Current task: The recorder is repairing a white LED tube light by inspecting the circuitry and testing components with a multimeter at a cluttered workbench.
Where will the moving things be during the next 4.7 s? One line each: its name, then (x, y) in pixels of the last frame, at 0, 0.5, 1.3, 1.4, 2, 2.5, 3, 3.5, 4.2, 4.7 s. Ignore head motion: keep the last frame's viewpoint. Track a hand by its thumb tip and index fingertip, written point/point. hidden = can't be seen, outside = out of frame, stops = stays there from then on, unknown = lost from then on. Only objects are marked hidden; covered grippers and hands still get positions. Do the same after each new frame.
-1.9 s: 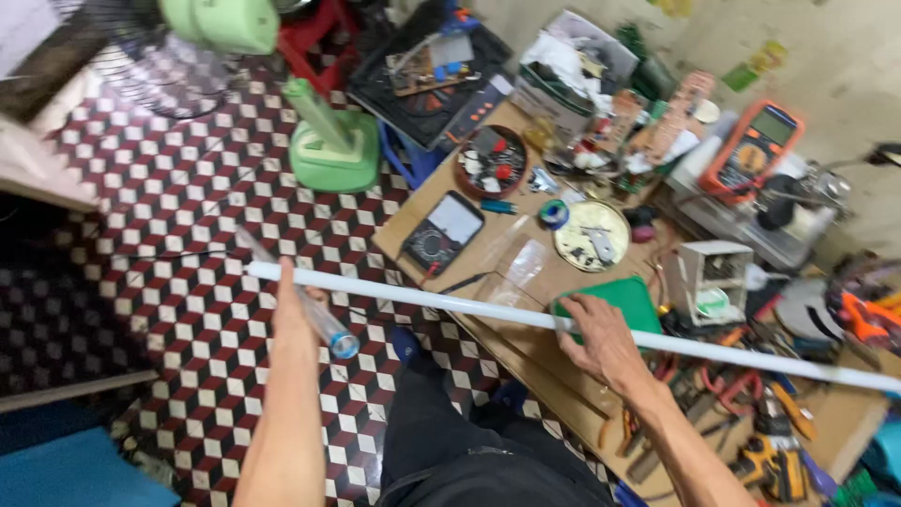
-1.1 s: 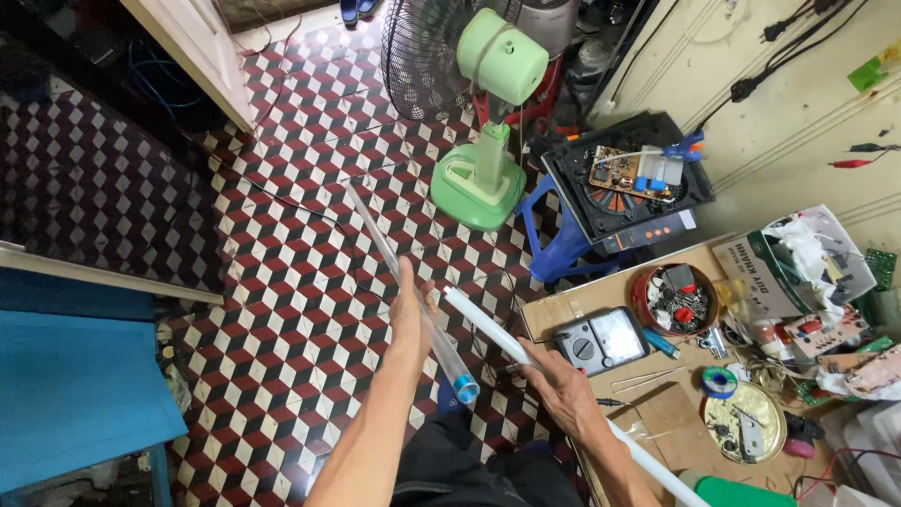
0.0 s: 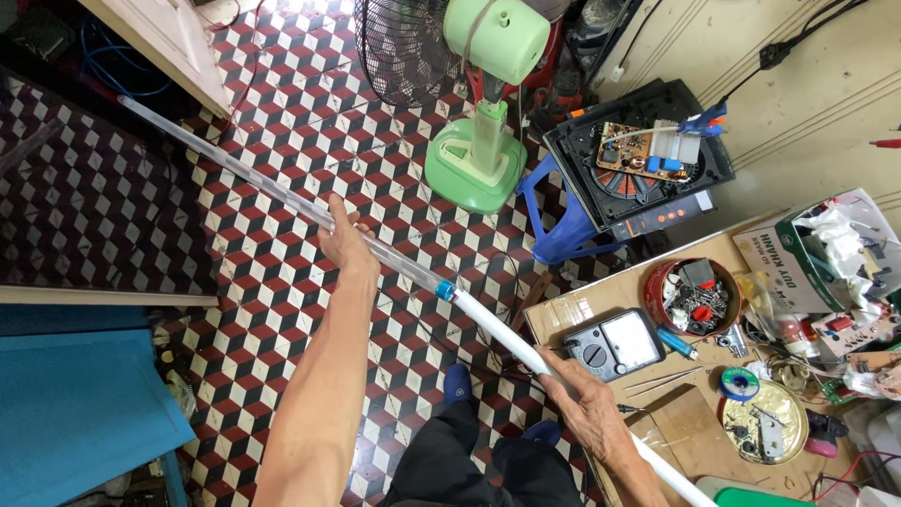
white LED tube insert: (638, 445) (638, 450) (635, 461) (635, 462) (637, 463) (635, 460) (671, 479) (669, 468) stops
clear tube sleeve with blue ring: (303, 207) (289, 192) (298, 178) (298, 178) (295, 179) (283, 184) (270, 202) (271, 211) (271, 207) (271, 215)
left hand: (332, 194)/(339, 210) (331, 191)/(332, 202) (341, 185)/(332, 188) (343, 185)/(331, 189) (343, 190)/(330, 192) (332, 190)/(319, 196) (315, 204)/(311, 213) (312, 213)/(310, 220) stops
right hand: (543, 382)/(539, 348) (541, 380)/(533, 354) (536, 388)/(528, 370) (537, 387)/(527, 371) (540, 388)/(532, 377) (542, 379)/(529, 384) (541, 383)/(540, 385) (545, 372)/(535, 373) (535, 375)/(541, 361) (530, 372)/(540, 356)

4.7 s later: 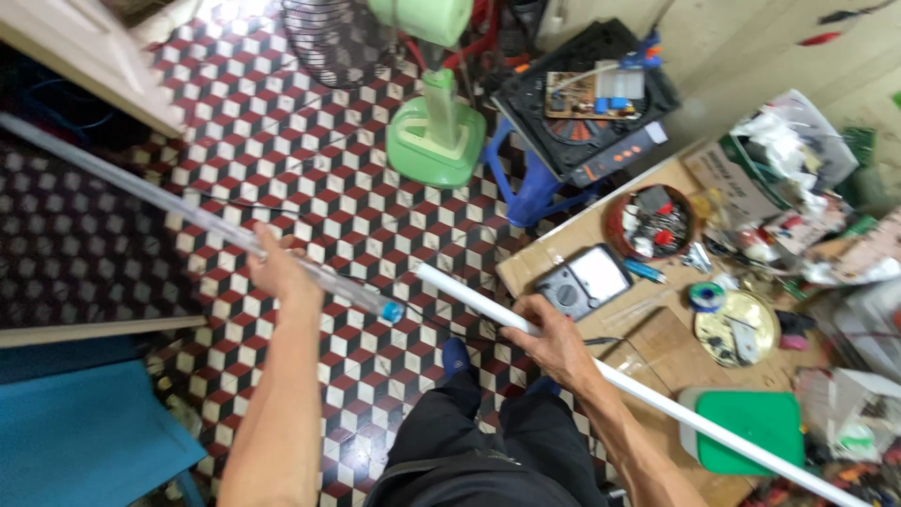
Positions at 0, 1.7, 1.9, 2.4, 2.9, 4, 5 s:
white LED tube insert: (648, 396) (674, 414) (672, 405) (642, 389) (631, 382) (604, 391) (601, 405)
clear tube sleeve with blue ring: (222, 228) hidden (186, 252) (210, 263) (224, 258) (229, 262) (262, 231)
right hand: (504, 333)/(512, 316) (492, 328)/(506, 313) (481, 319)/(488, 306) (484, 321)/(486, 304) (490, 314)/(484, 317) (489, 340)/(494, 330) (495, 358)/(492, 329)

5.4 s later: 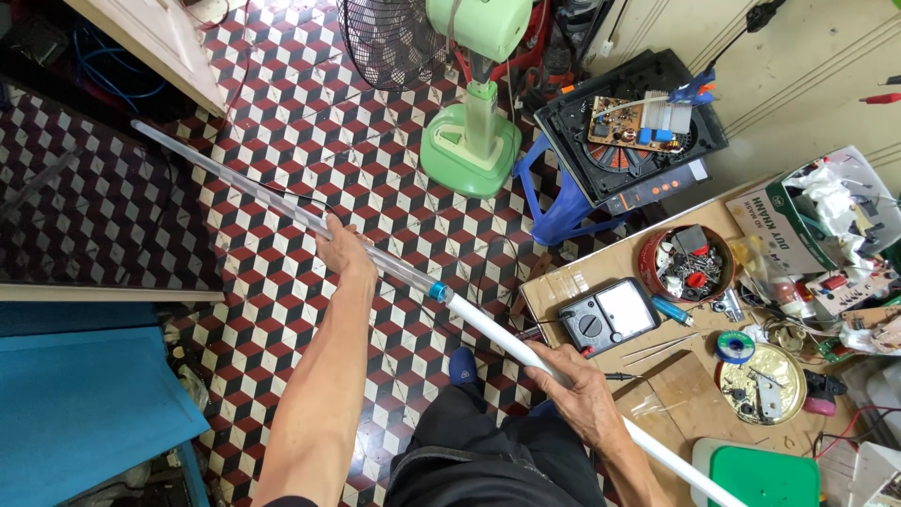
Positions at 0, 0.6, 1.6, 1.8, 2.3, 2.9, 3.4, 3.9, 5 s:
white LED tube insert: (633, 431) (634, 433) (633, 428) (631, 429) (631, 429) (632, 429) (628, 432) (631, 424) (620, 445)
clear tube sleeve with blue ring: (300, 215) (284, 197) (266, 171) (264, 169) (271, 167) (273, 168) (273, 164) (266, 171) (264, 162)
left hand: (329, 216)/(332, 219) (323, 208)/(327, 210) (314, 186)/(297, 186) (312, 186)/(296, 183) (318, 187)/(303, 180) (323, 190)/(301, 185) (327, 188)/(300, 185) (323, 192)/(295, 193) (326, 191)/(285, 190)
right hand: (530, 375)/(528, 347) (527, 375)/(523, 346) (529, 368)/(531, 336) (528, 369)/(530, 335) (520, 366)/(519, 332) (514, 360)/(512, 326) (560, 395)/(569, 379) (567, 391)/(572, 382) (536, 385)/(533, 375)

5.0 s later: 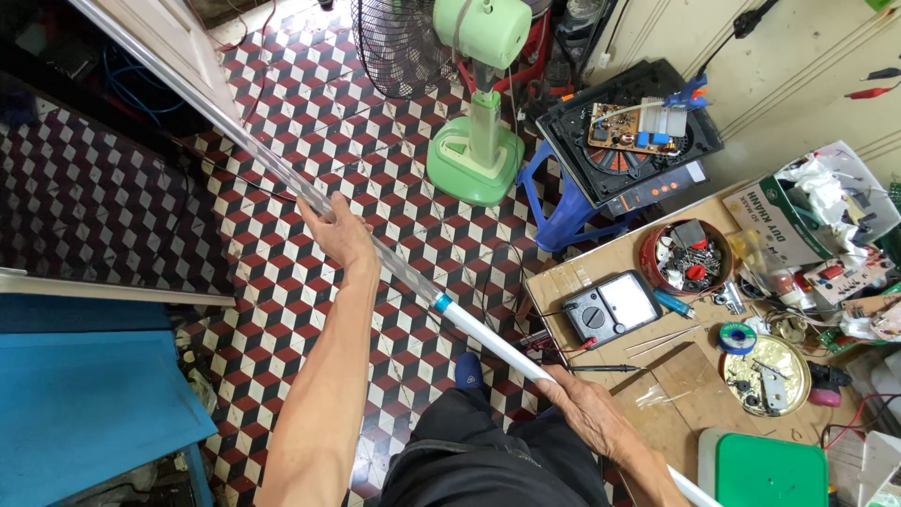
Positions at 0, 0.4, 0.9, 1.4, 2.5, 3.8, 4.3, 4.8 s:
white LED tube insert: (626, 439) (628, 432) (630, 429) (632, 429) (606, 396) (571, 366) (559, 348) (543, 356)
clear tube sleeve with blue ring: (279, 169) (271, 170) (277, 166) (279, 160) (292, 150) (287, 152) (279, 139) (272, 143)
left hand: (337, 196)/(298, 196) (308, 190)/(316, 189) (315, 187)/(320, 183) (316, 178)/(324, 173) (329, 170)/(349, 173) (314, 176)/(345, 179) (306, 165)/(341, 176) (329, 174)/(312, 169)
right hand: (542, 381)/(539, 374) (538, 376)/(538, 364) (531, 371)/(526, 345) (535, 364)/(529, 346) (584, 405)/(593, 366) (645, 436)/(653, 416) (681, 457)/(696, 452) (710, 506)/(701, 483)

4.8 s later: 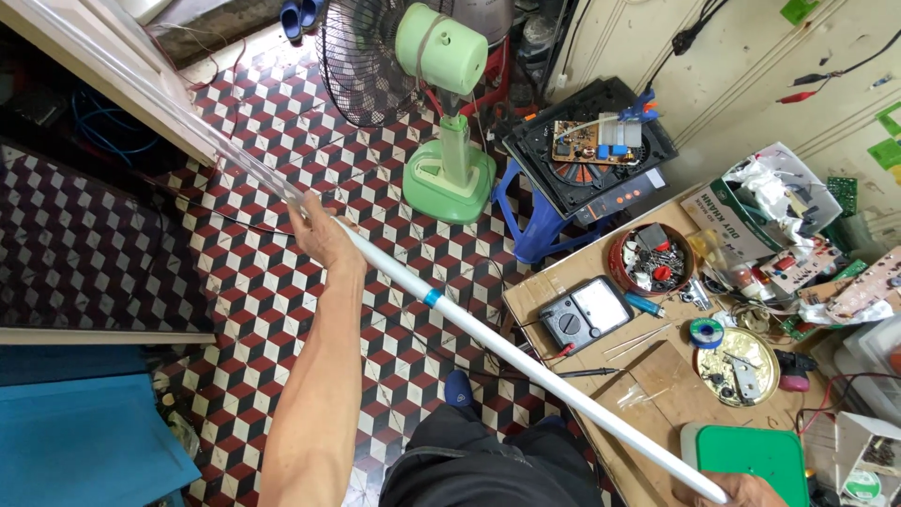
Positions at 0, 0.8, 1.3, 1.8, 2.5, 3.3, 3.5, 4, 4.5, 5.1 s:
white LED tube insert: (528, 366) (529, 366) (544, 365) (662, 413) (639, 370) (587, 325) (606, 333) (627, 364) (655, 386) (737, 437)
clear tube sleeve with blue ring: (253, 168) (334, 213) (388, 225) (402, 204) (420, 208) (478, 266) (496, 269) (567, 308) (609, 328) (609, 331)
left hand: (310, 195)/(293, 191) (394, 239)/(364, 240) (449, 262)/(429, 262) (461, 250)/(447, 252) (490, 255)/(464, 257) (526, 280)/(521, 275) (538, 284)/(530, 281) (617, 328)/(603, 317) (651, 349)/(639, 340) (644, 352)/(638, 340)
right hand: (696, 504)/(686, 481) (594, 437)/(614, 448) (554, 404)/(577, 348) (706, 487)/(697, 463) (770, 446)/(745, 438) (778, 419)/(747, 406) (787, 437)/(753, 418) outside outside outside

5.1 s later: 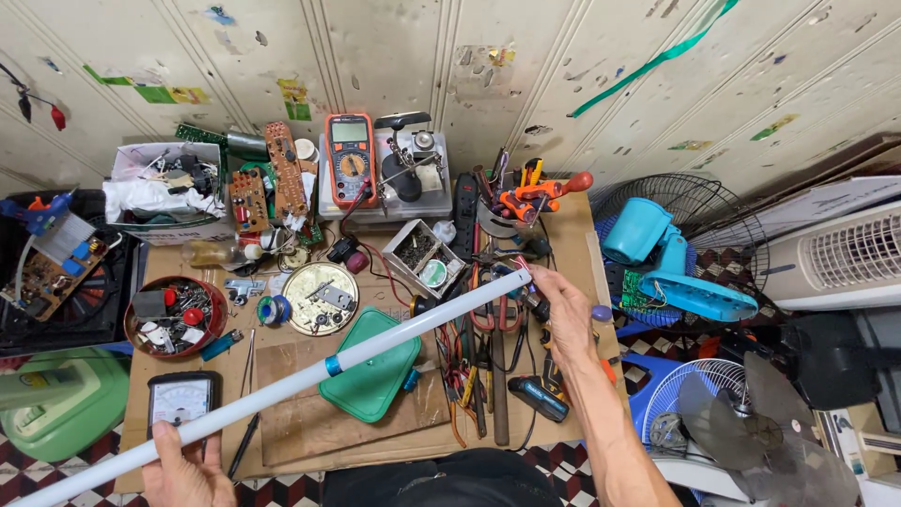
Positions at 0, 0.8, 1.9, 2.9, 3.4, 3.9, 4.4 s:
white LED tube insert: (237, 410) (211, 430) outside outside outside outside (74, 506)
clear tube sleeve with blue ring: (85, 477) (98, 481) outside outside outside outside (78, 505)
left hand: (162, 427)/(164, 415) (201, 421)/(196, 420) (230, 427)/(226, 430) (209, 440)/(217, 439) (211, 435)/(221, 432) (215, 435)/(221, 434) (221, 433)/(225, 430)
right hand: (540, 275)/(527, 270) (502, 301)/(497, 298) (401, 368)/(394, 364) (423, 350)/(410, 346) (409, 344)/(382, 359) (403, 348)/(387, 344) (402, 345)/(393, 336)

